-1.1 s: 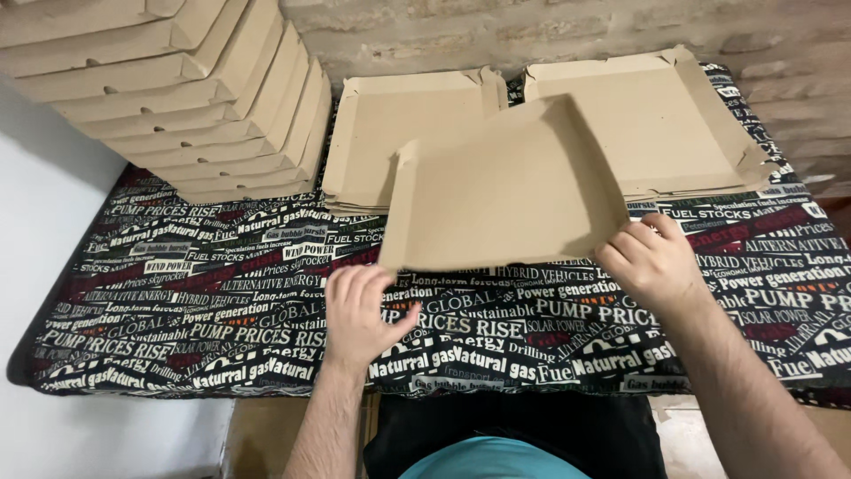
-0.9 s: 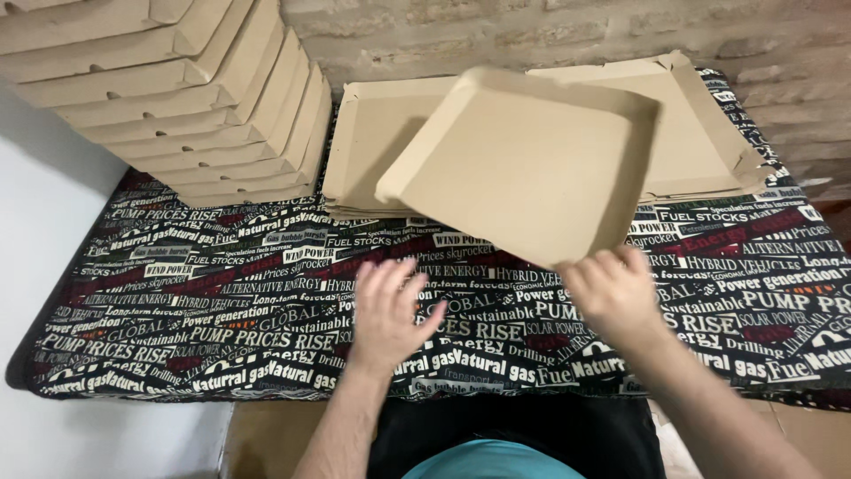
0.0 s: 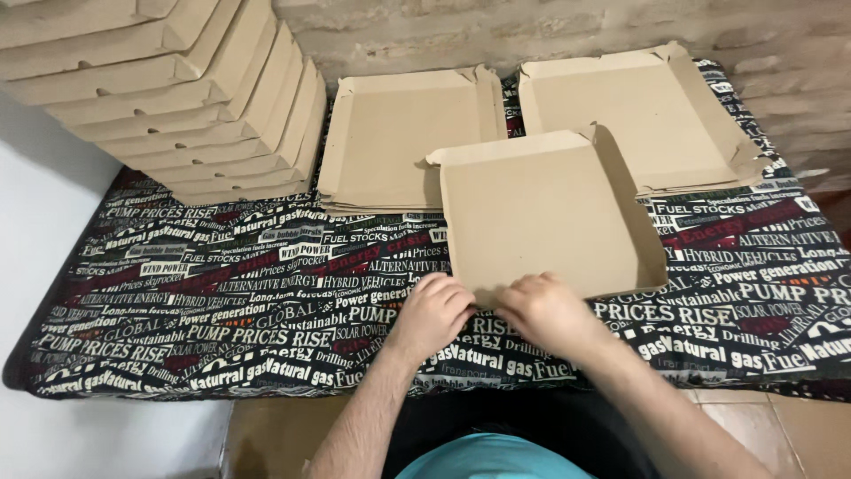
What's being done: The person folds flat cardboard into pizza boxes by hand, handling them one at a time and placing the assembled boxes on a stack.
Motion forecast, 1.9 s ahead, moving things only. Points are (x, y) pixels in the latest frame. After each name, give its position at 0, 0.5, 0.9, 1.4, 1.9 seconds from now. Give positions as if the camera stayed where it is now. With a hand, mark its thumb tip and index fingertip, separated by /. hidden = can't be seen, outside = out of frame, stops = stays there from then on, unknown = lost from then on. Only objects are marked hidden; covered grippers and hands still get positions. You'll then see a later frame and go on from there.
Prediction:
brown cardboard pizza box tray: (544, 217) (547, 217) (536, 219) (518, 197) (583, 221)
left hand: (473, 312)/(474, 300) (472, 313)/(471, 309) (437, 313)/(439, 306) (386, 272)/(392, 256) (489, 303)/(494, 285)
right hand: (497, 308)/(501, 308) (492, 303)/(495, 300) (535, 301)/(529, 296) (624, 278)/(606, 278) (514, 291)/(516, 281)

